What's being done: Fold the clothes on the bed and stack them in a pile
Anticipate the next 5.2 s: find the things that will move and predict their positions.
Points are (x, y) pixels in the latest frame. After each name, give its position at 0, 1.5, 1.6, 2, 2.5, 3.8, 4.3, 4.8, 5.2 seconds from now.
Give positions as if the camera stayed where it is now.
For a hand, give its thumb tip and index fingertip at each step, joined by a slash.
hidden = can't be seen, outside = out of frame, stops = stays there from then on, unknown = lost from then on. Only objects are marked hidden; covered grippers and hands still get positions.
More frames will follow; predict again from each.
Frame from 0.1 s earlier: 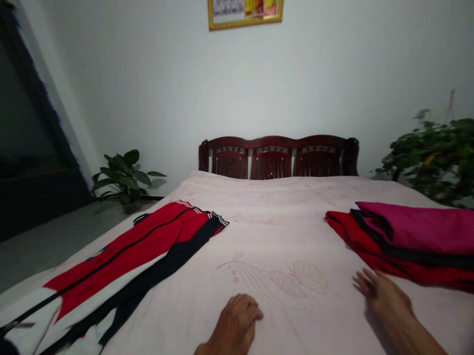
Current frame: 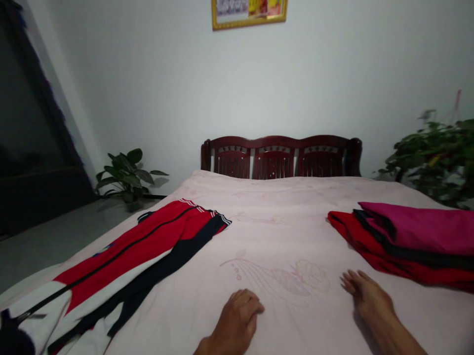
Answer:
red, white and navy track jacket: (120, 257) (198, 285) (206, 287) (221, 290) (235, 286) (272, 255) (270, 272) (266, 263) (264, 262)
left hand: (248, 315)/(264, 313) (251, 333)/(255, 328) outside/(262, 352) (178, 243)/(155, 234) (194, 256)/(196, 251) (190, 247)/(191, 240) (182, 264)/(179, 256) unknown
right hand: (349, 273)/(358, 270) (310, 275)/(304, 270) (310, 275)/(304, 270) (296, 262)/(297, 255) (267, 258)/(261, 257) (355, 275)/(365, 291) (406, 317)/(419, 329) (345, 249)/(349, 242) (352, 325)/(328, 300)

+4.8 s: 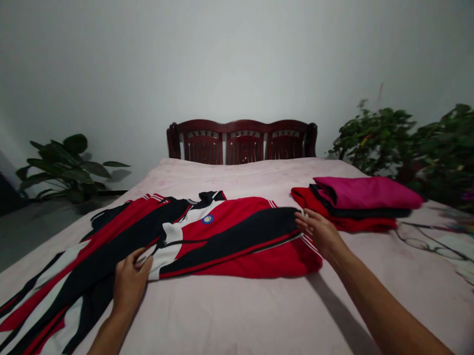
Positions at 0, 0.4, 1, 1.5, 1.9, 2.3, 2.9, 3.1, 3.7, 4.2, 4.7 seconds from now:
red, white and navy track jacket: (237, 240) (235, 239) (234, 249) (235, 247) (236, 255) (235, 249) (233, 233) (232, 235) (231, 239) (237, 242) (243, 265)
right hand: (302, 216)/(305, 210) (306, 273)/(289, 259) (315, 271)/(295, 260) (293, 224)/(285, 222) (324, 300)/(312, 283) (314, 269)/(310, 272) (289, 195)/(278, 189) (292, 220)/(280, 215) (306, 254)/(285, 238) (313, 249)/(298, 247) (287, 280)/(273, 255)

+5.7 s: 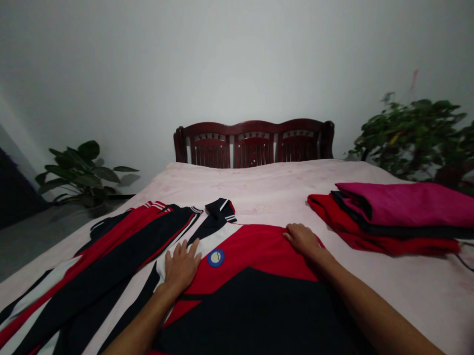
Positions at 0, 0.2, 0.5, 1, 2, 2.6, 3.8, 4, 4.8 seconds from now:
red, white and navy track jacket: (248, 286) (251, 285) (247, 281) (249, 273) (252, 276) (254, 296) (249, 297) (251, 300) (245, 296)
left hand: (199, 252)/(198, 239) (199, 254)/(197, 241) (204, 219)/(202, 221) (230, 199)/(227, 198) (208, 215)/(205, 214) (199, 260)/(189, 263) (191, 255)/(193, 252) (196, 249)/(200, 253) (204, 256)/(205, 256)
right hand: (287, 232)/(290, 233) (293, 228)/(295, 229) (272, 237)/(268, 230) (272, 238)/(267, 231) (287, 230)/(284, 228) (319, 259)/(312, 261) (309, 256)/(302, 257) (305, 255)/(295, 255) (255, 214)/(251, 212)

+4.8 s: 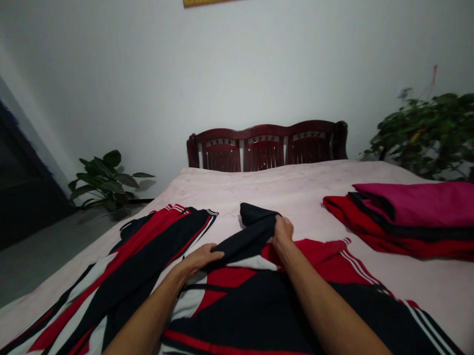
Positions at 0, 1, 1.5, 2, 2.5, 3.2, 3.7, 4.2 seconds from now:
red, white and navy track jacket: (267, 294) (270, 297) (274, 297) stops
left hand: (226, 254)/(225, 256) (211, 261)/(215, 259) (215, 247)/(214, 255) (215, 248)/(215, 252) (209, 244)/(211, 242) (239, 259)/(233, 243) stops
right hand: (271, 216)/(266, 214) (304, 223)/(297, 222) (339, 243)/(338, 242) (352, 242)/(357, 233) (324, 255)/(322, 241) (318, 262)/(320, 248) stops

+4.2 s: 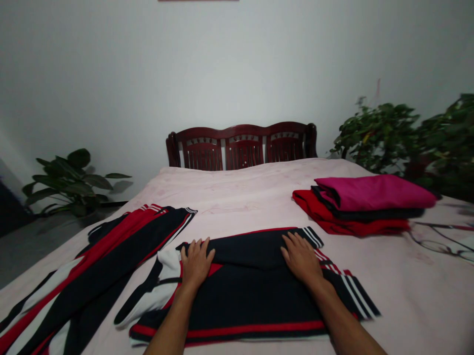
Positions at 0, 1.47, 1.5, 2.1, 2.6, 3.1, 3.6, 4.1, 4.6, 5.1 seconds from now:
left hand: (212, 250)/(208, 238) (224, 263)/(227, 259) (223, 263)/(225, 258) (221, 264)/(220, 250) (205, 258)/(204, 253) (203, 257)/(204, 253) stops
right hand: (284, 247)/(284, 236) (291, 240)/(287, 233) (290, 240)/(286, 232) (285, 248)/(286, 236) stops

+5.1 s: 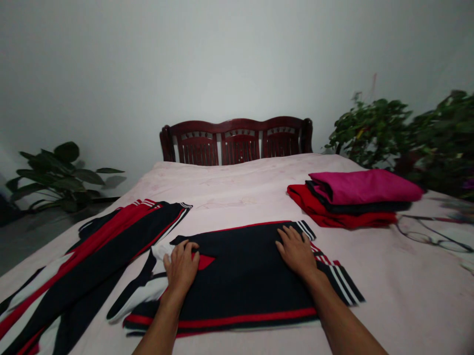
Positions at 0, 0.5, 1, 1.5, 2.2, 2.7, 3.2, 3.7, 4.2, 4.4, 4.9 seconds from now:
left hand: (195, 251)/(197, 248) (195, 251)/(197, 248) (195, 252)/(197, 248) (195, 251)/(197, 248) (195, 252)/(197, 248) (195, 252)/(197, 248) (195, 252)/(197, 248) (195, 251)/(198, 248) (195, 252)/(197, 248) (197, 250)/(199, 245) (246, 271)/(242, 250)

